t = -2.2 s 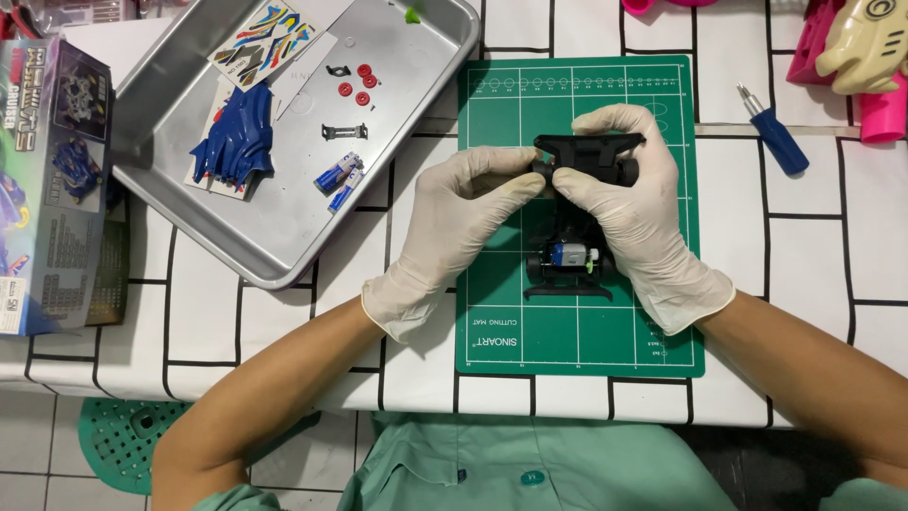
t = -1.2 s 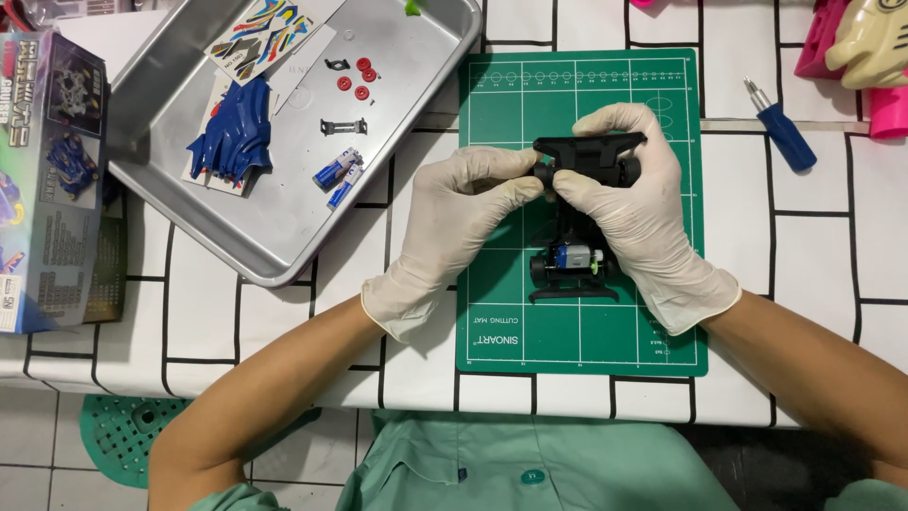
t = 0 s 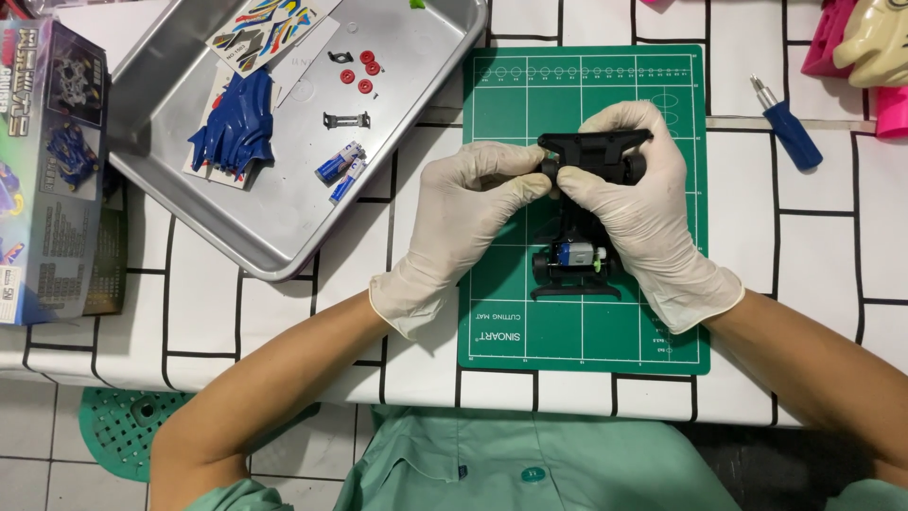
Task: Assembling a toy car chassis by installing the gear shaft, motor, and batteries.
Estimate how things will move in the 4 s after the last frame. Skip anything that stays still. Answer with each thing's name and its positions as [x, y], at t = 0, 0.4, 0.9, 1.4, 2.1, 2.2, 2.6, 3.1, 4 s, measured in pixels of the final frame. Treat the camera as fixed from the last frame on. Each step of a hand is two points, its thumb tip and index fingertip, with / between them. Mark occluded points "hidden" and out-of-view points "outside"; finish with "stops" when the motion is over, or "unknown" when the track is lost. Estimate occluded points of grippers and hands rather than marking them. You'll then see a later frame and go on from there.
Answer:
black toy car chassis: [582, 214] [580, 215] [580, 215] [566, 203] [559, 199] stops
left hand: [546, 184]/[539, 156] [545, 184]/[540, 160] [547, 183]/[540, 159] [531, 162]/[535, 142] [535, 152]/[528, 135] [533, 153]/[526, 136] [534, 154]/[528, 134] [541, 159]/[528, 133] [534, 164]/[517, 90]
right hand: [559, 175]/[595, 132] [558, 176]/[593, 133] [559, 175]/[594, 133] [602, 135]/[586, 110] [590, 137]/[589, 131] [589, 140]/[589, 133] [592, 145]/[590, 135] [593, 137]/[588, 126] [588, 145]/[594, 105]

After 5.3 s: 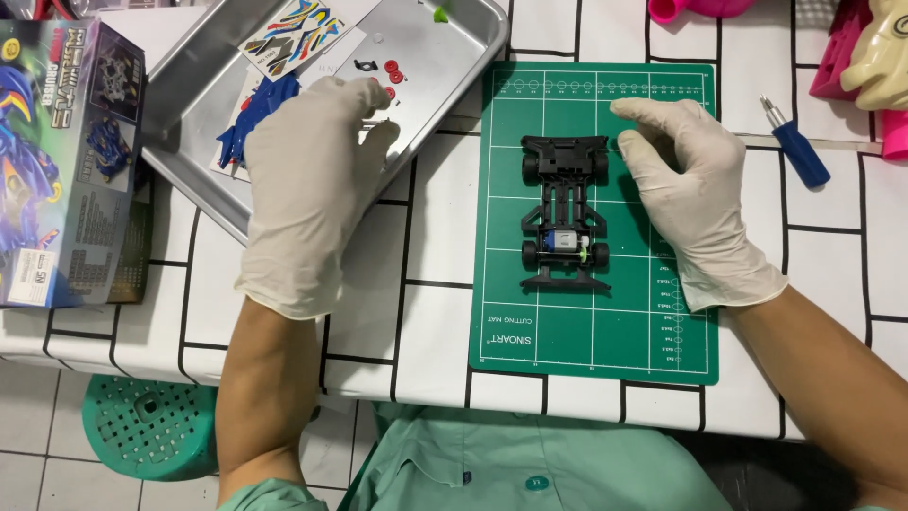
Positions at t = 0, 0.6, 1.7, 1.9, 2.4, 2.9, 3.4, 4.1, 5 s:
blue and white AA battery: hidden [373, 164] [358, 145] [394, 129] [565, 150] [586, 155] [604, 187] [576, 188] [587, 183]
blue and white AA battery: hidden hidden [342, 138] [377, 121] [543, 142] [560, 151] hidden hidden hidden
left hand: [388, 134]/[387, 112] [363, 173]/[377, 161] [353, 139]/[366, 124] [395, 124]/[400, 96] [565, 130]/[557, 113] [577, 137]/[576, 124] [551, 189]/[557, 118] [547, 179]/[552, 131] [547, 170]/[540, 141]
right hand: [625, 133]/[620, 107] [626, 130]/[616, 110] [630, 130]/[617, 112] [633, 129]/[622, 111] [610, 164]/[622, 134] [595, 175]/[607, 148] [619, 173]/[612, 161] [588, 189]/[571, 182] [600, 180]/[595, 171]

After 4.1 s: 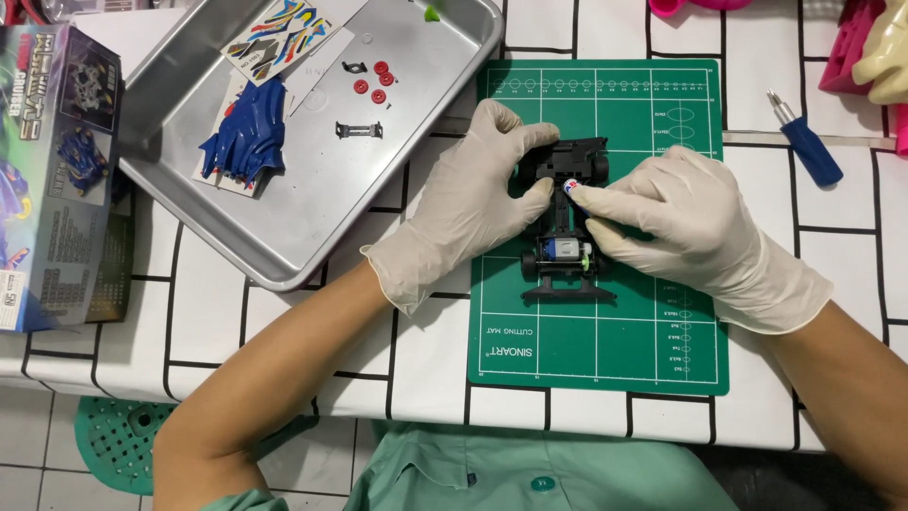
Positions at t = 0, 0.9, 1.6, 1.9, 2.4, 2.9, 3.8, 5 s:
blue and white AA battery: [580, 194] [592, 189] [582, 195] [576, 197] [570, 200] [568, 207] stops
left hand: [549, 185]/[554, 133] [548, 175]/[541, 145] [539, 187]/[527, 123] [538, 189]/[531, 132] [537, 190]/[529, 135] [539, 192]/[530, 140] [501, 161]/[530, 100] [576, 204]/[623, 161]
right hand: [593, 196]/[575, 188] [605, 186]/[601, 177] [592, 200]/[587, 187] [579, 205]/[577, 191] [573, 219]/[567, 204] [576, 214]/[567, 207] [615, 164]/[610, 158] [579, 234]/[617, 186]

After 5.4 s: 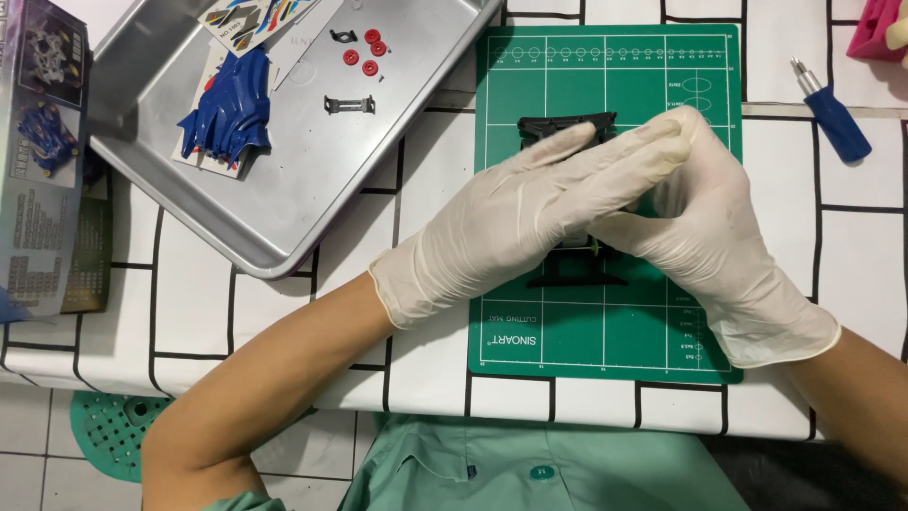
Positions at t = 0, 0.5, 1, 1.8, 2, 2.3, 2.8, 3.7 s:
left hand: [558, 182]/[662, 153] [538, 156]/[543, 98] [533, 166]/[544, 108] [536, 173]/[541, 113] [537, 173]/[541, 114] [538, 172]/[541, 114] [537, 175]/[541, 118] [563, 198]/[523, 108]
right hand: [584, 211]/[629, 156] [562, 219]/[563, 195] [555, 208]/[556, 194] [553, 209]/[549, 209] [551, 205]/[546, 207] [561, 206]/[548, 201] [552, 206]/[550, 207] [613, 227]/[557, 219]

